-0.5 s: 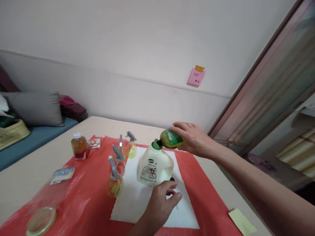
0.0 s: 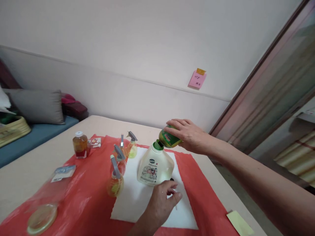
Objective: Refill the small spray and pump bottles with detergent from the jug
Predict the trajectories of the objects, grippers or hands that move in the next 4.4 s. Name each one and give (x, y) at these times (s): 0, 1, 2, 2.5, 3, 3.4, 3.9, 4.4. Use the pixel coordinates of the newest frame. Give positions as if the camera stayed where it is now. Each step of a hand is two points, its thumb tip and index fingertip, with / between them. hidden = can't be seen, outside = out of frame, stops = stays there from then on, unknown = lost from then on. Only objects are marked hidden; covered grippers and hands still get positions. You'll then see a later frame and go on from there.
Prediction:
green translucent pump bottle: (169, 136) (181, 159) (172, 176) (180, 189) (177, 185) (177, 183) (177, 184) (175, 180)
black pump head with white tube: (172, 181) (174, 182) (192, 167) (224, 166) (208, 166) (192, 169) (192, 169) (198, 169)
left hand: (179, 194)/(180, 186) (174, 184)/(170, 174) (180, 188)/(164, 165) (183, 204)/(170, 175) (181, 199)/(168, 171) (180, 198)/(167, 169) (179, 199)/(166, 170) (180, 192)/(162, 170)
right hand: (179, 137)/(164, 131) (181, 164)/(183, 154) (190, 166)/(190, 166) (225, 168)/(227, 165) (207, 169)/(211, 164) (192, 172)/(193, 163) (190, 174)/(189, 165) (197, 171)/(195, 166)

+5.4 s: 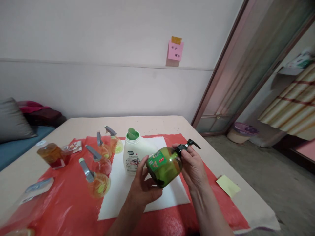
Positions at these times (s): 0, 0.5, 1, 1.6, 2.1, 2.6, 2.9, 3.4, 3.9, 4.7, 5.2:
green translucent pump bottle: (164, 167) (159, 164) (158, 166) (164, 169) (166, 171) (160, 174) (141, 191) (113, 202) stops
black pump head with white tube: (183, 148) (180, 149) (177, 151) (181, 150) (182, 148) (171, 155) (143, 172) (111, 195) stops
left hand: (162, 190)/(146, 156) (158, 184)/(145, 154) (144, 169)/(140, 157) (161, 191)/(148, 165) (156, 186)/(166, 182) (163, 196)/(147, 172) unknown
right hand: (181, 149)/(177, 144) (179, 151)/(176, 145) (177, 152)/(174, 147) (179, 150)/(174, 147) (177, 149)/(174, 149) (163, 161)/(165, 154) (139, 183)/(140, 174) (111, 205)/(111, 190) (148, 161)/(150, 158) (150, 154)/(150, 154) (153, 152)/(153, 152)

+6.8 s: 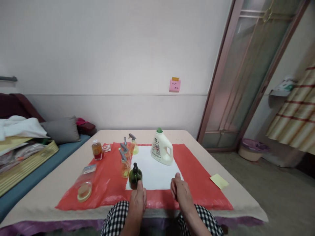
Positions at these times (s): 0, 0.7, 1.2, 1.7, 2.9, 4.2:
green translucent pump bottle: (135, 178) (135, 178) (135, 177) (144, 163) (157, 170) (146, 157)
black pump head with white tube: (135, 167) (135, 167) (135, 167) (151, 151) (157, 144) (181, 156)
right hand: (176, 172)/(175, 194) (171, 175)/(172, 199) (135, 174)/(139, 166) (146, 154)/(149, 153) (163, 144)/(155, 144) (180, 158)/(180, 158)

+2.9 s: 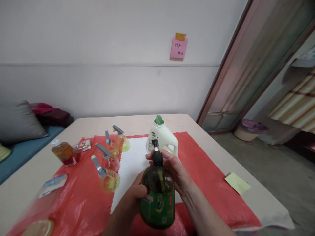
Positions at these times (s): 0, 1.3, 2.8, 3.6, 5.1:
green translucent pump bottle: (158, 196) (140, 159) (145, 160) (145, 159) (151, 165)
black pump head with white tube: (157, 155) (187, 154) (196, 177) stops
white detergent jug with green spout: (162, 138) (162, 138) (185, 148) (203, 155) (211, 155)
left hand: (151, 188)/(160, 167) (145, 159)/(132, 149) (151, 168)/(140, 151) (146, 169)/(141, 151) (151, 178)/(149, 160)
right hand: (170, 156)/(153, 152) (186, 156)/(186, 155) (177, 149)/(189, 130) (182, 161)/(187, 136) (189, 158)/(187, 141)

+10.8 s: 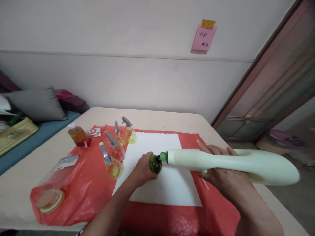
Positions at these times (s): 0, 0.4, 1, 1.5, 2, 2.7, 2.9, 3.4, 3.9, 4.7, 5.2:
green translucent pump bottle: (156, 164) (156, 164) (156, 164) (155, 165) (155, 164) (142, 150) (138, 148) (140, 148) (148, 156) (161, 166) (159, 165)
black pump head with white tube: (205, 185) (205, 185) (205, 185) (205, 185) (205, 185) (205, 185) (205, 185) (205, 185) (193, 159) (204, 147) (199, 151)
white detergent jug with green spout: (228, 165) (228, 165) (228, 165) (228, 165) (226, 164) (183, 148) (175, 145) (163, 141) stops
left hand: (155, 177)/(155, 160) (155, 177)/(155, 158) (155, 177)/(155, 159) (155, 177)/(155, 160) (154, 178)/(155, 158) (147, 154)/(139, 139) (142, 150)/(135, 138) (145, 150)/(136, 137) (154, 161)/(145, 143) (163, 180)/(159, 153) (160, 177)/(157, 152)

